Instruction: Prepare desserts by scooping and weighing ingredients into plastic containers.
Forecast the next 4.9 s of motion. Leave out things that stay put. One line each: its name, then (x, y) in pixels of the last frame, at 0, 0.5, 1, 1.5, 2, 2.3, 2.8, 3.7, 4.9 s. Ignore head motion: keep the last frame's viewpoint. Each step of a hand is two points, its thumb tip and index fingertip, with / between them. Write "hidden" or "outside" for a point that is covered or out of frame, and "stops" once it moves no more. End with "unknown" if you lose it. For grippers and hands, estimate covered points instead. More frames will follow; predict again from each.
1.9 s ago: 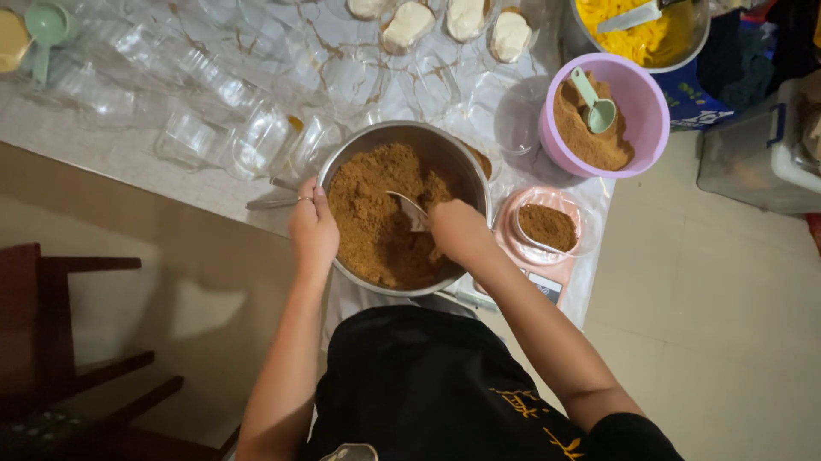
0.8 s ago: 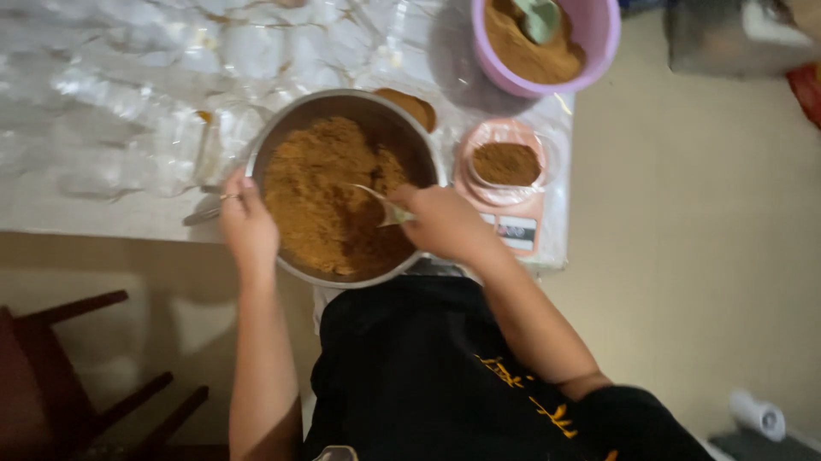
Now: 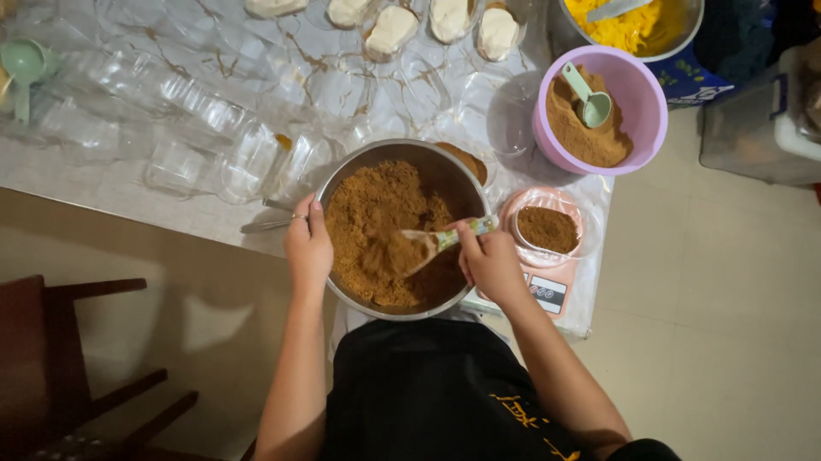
white rice paddle with patterned handle: (434, 241) (469, 241) (634, 239) stops
left hand: (314, 203)/(317, 194) (316, 206)/(317, 196) (318, 204)/(317, 194) (321, 203)/(322, 193) (323, 201)/(317, 183) (510, 188)/(508, 148) (572, 257)/(618, 225) (565, 227)/(595, 226) (558, 238)/(583, 225)
right hand: (460, 224)/(451, 245) (519, 227)/(494, 235) (690, 247)/(661, 244) (673, 244)/(651, 244) (673, 240)/(650, 241) (669, 238)/(647, 241) (663, 231)/(643, 236) stops

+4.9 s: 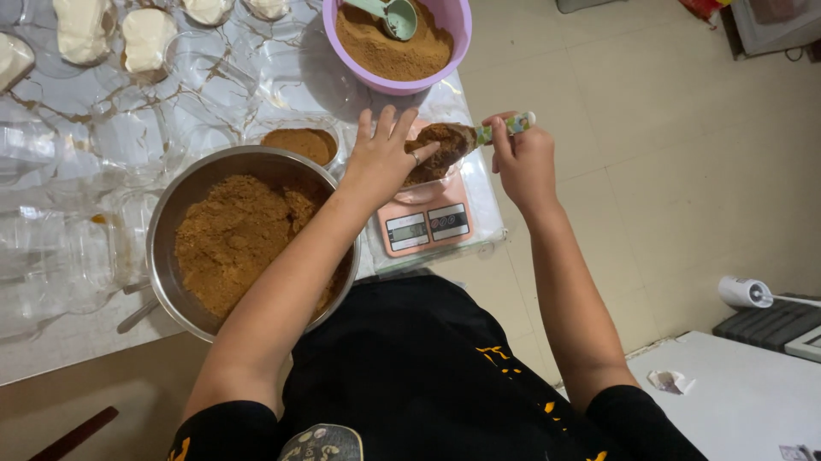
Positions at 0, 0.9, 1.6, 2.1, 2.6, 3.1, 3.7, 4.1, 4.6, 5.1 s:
white rice paddle with patterned handle: (470, 138) (470, 137) (484, 141) (503, 143) (503, 145) (293, 257) (495, 169) (472, 160) stops
left hand: (420, 168)/(436, 145) (415, 170)/(434, 149) (401, 147)/(424, 136) (410, 153)/(411, 146) (378, 143)/(398, 136) (132, 197)/(123, 147) (382, 176)/(384, 158) (404, 157)/(406, 158) stops
right hand: (495, 120)/(485, 131) (495, 117)/(486, 129) (517, 119)/(505, 132) (542, 124)/(523, 134) (546, 128)/(523, 138) (327, 280)/(304, 266) (526, 182)/(517, 174) (494, 159)/(491, 155) stops

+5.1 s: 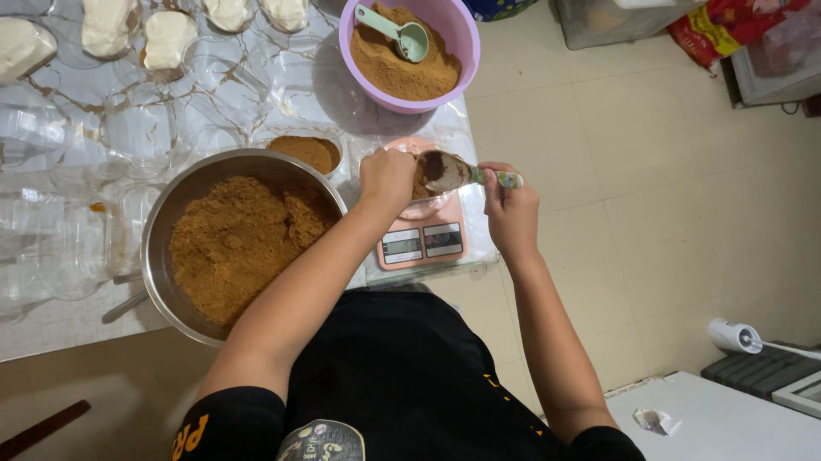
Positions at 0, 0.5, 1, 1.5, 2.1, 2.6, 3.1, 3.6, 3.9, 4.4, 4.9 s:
white rice paddle with patterned handle: (467, 174) (464, 175) (467, 174) (464, 174) (464, 175) (464, 174) (467, 175) (477, 173) (496, 167) (496, 167) (479, 176)
left hand: (401, 170)/(404, 169) (412, 174)/(410, 170) (394, 167)/(396, 170) (400, 172)/(403, 172) (405, 165)/(407, 167) (406, 171)/(407, 171) (411, 176)/(405, 170) (358, 159)/(350, 149) (321, 166)/(316, 155) (316, 185)/(312, 173) (389, 201)/(408, 169)
right hand: (487, 171)/(480, 169) (486, 167)/(478, 171) (492, 166)/(482, 170) (490, 167)/(479, 170) (492, 168)/(479, 173) (492, 166)/(479, 171) (497, 166)/(482, 171) (521, 164)/(500, 168) (545, 163)/(520, 166) (546, 162)/(522, 165) (523, 170)/(505, 172)

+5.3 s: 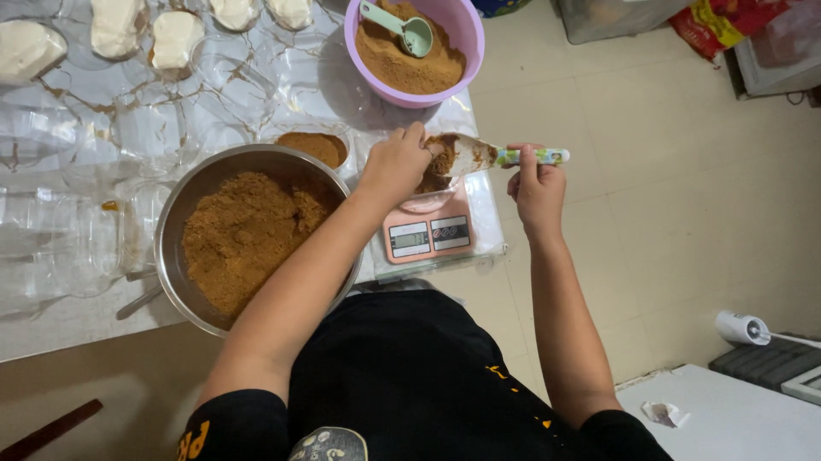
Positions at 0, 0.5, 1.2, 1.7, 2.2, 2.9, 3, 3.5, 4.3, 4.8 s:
white rice paddle with patterned handle: (489, 155) (493, 151) (496, 156) (507, 150) (510, 152) (320, 206) (306, 227) (298, 257) stops
clear plastic tub of brown crumbs: (434, 178) (434, 178) (434, 178) (434, 178) (434, 178) (434, 178) (434, 178) (434, 178) (417, 158) (408, 150)
left hand: (428, 158)/(438, 150) (439, 165)/(452, 152) (415, 156)/(430, 148) (421, 155)/(450, 132) (419, 155)/(427, 140) (242, 250)/(235, 231) (229, 271)/(220, 246) (213, 275)/(191, 254) (213, 272)/(195, 252) (204, 275)/(186, 260)
right hand: (529, 146)/(510, 151) (531, 141)/(512, 146) (537, 143)/(517, 149) (548, 140)/(526, 145) (552, 141)/(529, 146) (362, 211)/(355, 208) (326, 243)/(314, 230) (377, 250)/(343, 226) (466, 157)/(468, 159) (467, 148)/(468, 151)

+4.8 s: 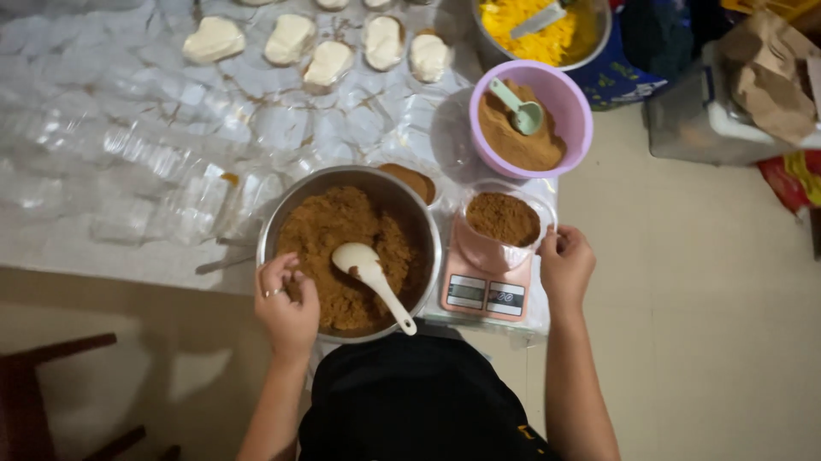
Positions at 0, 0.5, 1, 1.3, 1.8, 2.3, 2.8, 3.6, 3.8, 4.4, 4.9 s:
clear plastic tub of brown crumbs: (503, 219) (443, 190) (165, 273) (57, 298) (71, 239) (83, 242) (70, 243) (43, 239) (24, 234) outside outside
left hand: (298, 273)/(290, 256) (295, 276)/(274, 260) (15, 322)/(6, 310) outside (6, 232)/outside (32, 200)/(38, 158) (1, 197)/outside outside (1, 182)/outside (16, 196)/(14, 146) (19, 211)/(12, 168)
right hand: (548, 229)/(547, 232) (502, 205)/(498, 199) (267, 265)/(266, 248) (160, 281)/(163, 268) (149, 261)/(165, 255) (162, 274)/(186, 269) (165, 282)/(184, 280) (167, 277)/(184, 275) (166, 277)/(178, 272) (153, 267)/(165, 264) (142, 267)/(161, 263)

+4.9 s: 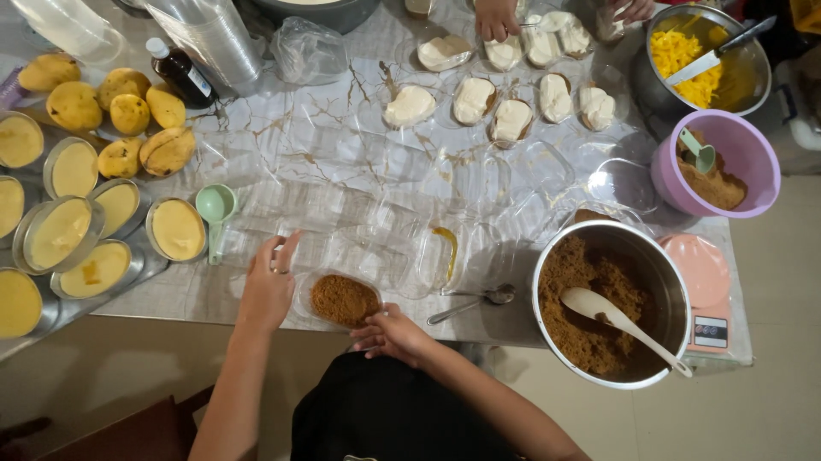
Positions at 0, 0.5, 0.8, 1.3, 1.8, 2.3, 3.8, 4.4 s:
empty clear tub with yellow smear: (431, 259) (431, 259) (431, 259) (432, 270) (438, 273) (464, 280) (495, 262) (472, 285)
left hand: (285, 278)/(293, 240) (288, 281)/(277, 256) (365, 294)/(360, 279) (424, 316)/(430, 293) (368, 307)/(364, 286) (366, 302)/(354, 275) (354, 301)/(341, 277) (357, 312)/(346, 286)
right hand: (370, 319)/(372, 312) (364, 319)/(379, 288) (407, 347)/(415, 358) (430, 325)/(436, 293) (437, 311)/(448, 303) (486, 345)/(494, 339) (510, 316)/(518, 309) (474, 343)/(486, 331)

